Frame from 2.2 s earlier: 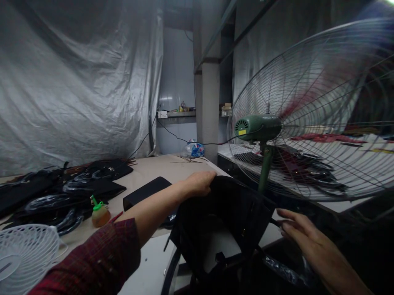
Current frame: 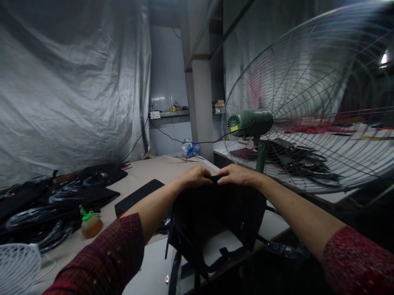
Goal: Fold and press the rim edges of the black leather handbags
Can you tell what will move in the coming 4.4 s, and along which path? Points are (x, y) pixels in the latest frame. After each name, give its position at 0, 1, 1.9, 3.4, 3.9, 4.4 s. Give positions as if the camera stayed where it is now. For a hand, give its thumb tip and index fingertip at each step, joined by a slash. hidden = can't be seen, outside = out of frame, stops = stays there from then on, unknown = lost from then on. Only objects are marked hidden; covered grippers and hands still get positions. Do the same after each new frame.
black leather handbag: (215, 221) (212, 218) (213, 219) (210, 213) stops
left hand: (211, 183)/(211, 183) (210, 182)/(210, 182) (217, 181)/(221, 179) (209, 177)/(209, 177) (203, 179)/(201, 180) (199, 184)/(200, 179)
right hand: (219, 182)/(214, 181) (222, 183)/(224, 183) (224, 182)/(226, 180) (220, 177)/(217, 177) (219, 177)/(217, 178) (211, 178)/(207, 176)

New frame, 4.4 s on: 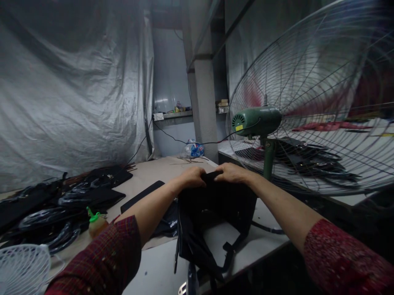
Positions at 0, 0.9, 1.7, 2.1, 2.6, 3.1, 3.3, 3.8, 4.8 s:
black leather handbag: (215, 215) (211, 203) (209, 202) (210, 201) (211, 198) (211, 199) (210, 203) (215, 201) (196, 214)
left hand: (204, 186)/(206, 180) (192, 179)/(194, 176) (192, 181)/(193, 179) (194, 178)/(194, 179) (191, 177)/(192, 177) (193, 178)/(194, 178) (195, 177)/(192, 179) (197, 177)/(193, 181) (170, 199)/(179, 197)
right hand: (218, 180)/(213, 178) (216, 175)/(214, 172) (218, 173)/(219, 174) (214, 173)/(214, 175) (210, 175)/(213, 176) (215, 172)/(216, 174) (209, 175)/(208, 175) (237, 183)/(237, 181) (193, 278)/(195, 247)

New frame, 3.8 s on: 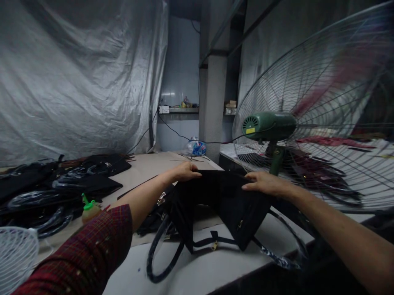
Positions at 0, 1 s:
black leather handbag: (219, 203) (199, 215)
left hand: (202, 176)/(196, 179) (173, 196)/(183, 194)
right hand: (243, 187)/(243, 185) (191, 283)/(195, 249)

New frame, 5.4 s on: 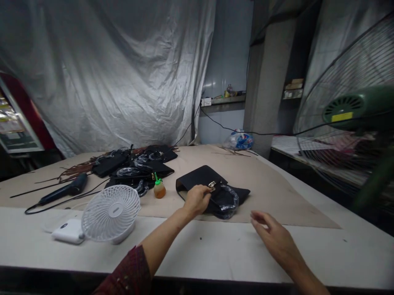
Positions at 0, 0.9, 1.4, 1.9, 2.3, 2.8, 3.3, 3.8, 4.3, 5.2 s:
black leather handbag: (211, 188) (227, 185) (235, 173) (237, 211) (244, 214) (244, 215) (245, 199) (234, 198) (236, 215) (237, 218)
left hand: (210, 195)/(212, 193) (206, 150)/(204, 152) (161, 157)/(171, 166) (180, 210)/(173, 199) (202, 214)/(192, 185) (208, 201)/(205, 179) (203, 208)/(202, 184) (196, 205)/(199, 191) (199, 204)/(202, 190) (202, 195)/(206, 191)
right hand: (253, 221)/(251, 215) (242, 213)/(244, 209) (322, 179)/(325, 190) (324, 235)/(317, 240) (316, 231)/(310, 227) (272, 262)/(260, 244) (227, 182)/(235, 173) (235, 232)/(224, 223) (270, 227)/(257, 214) (208, 186)/(213, 190)

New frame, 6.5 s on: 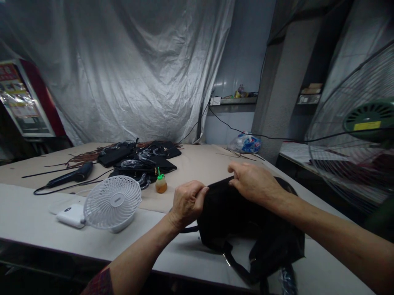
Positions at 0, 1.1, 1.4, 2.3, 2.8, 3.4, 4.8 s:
black leather handbag: (249, 221) (249, 223) (248, 224) (250, 223) (248, 223) (250, 220) (231, 208)
left hand: (207, 188)/(207, 194) (207, 189)/(207, 194) (215, 186)/(214, 180) (226, 181)/(230, 181) (227, 182)/(230, 182) (240, 177)/(240, 178) (233, 167)/(229, 168)
right hand: (232, 179)/(229, 170) (236, 181)/(234, 184) (236, 180)/(234, 183) (252, 177)/(244, 171) (253, 177)/(248, 177) (258, 178)/(253, 172) (268, 168)/(268, 164)

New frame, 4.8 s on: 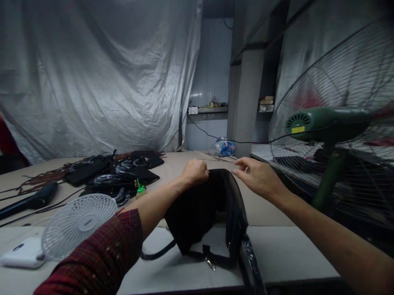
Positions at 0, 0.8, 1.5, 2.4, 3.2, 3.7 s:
black leather handbag: (208, 211) (202, 209) (200, 207) stops
left hand: (207, 172)/(205, 174) (193, 179)/(201, 170) (199, 171)/(199, 171) (198, 172)/(198, 172) (198, 171)/(198, 171) (195, 171)/(196, 171)
right hand: (233, 170)/(233, 167) (229, 187)/(229, 186) (230, 184)/(229, 182) (222, 178)/(222, 179) (210, 173)/(209, 172) (205, 172)/(204, 171)

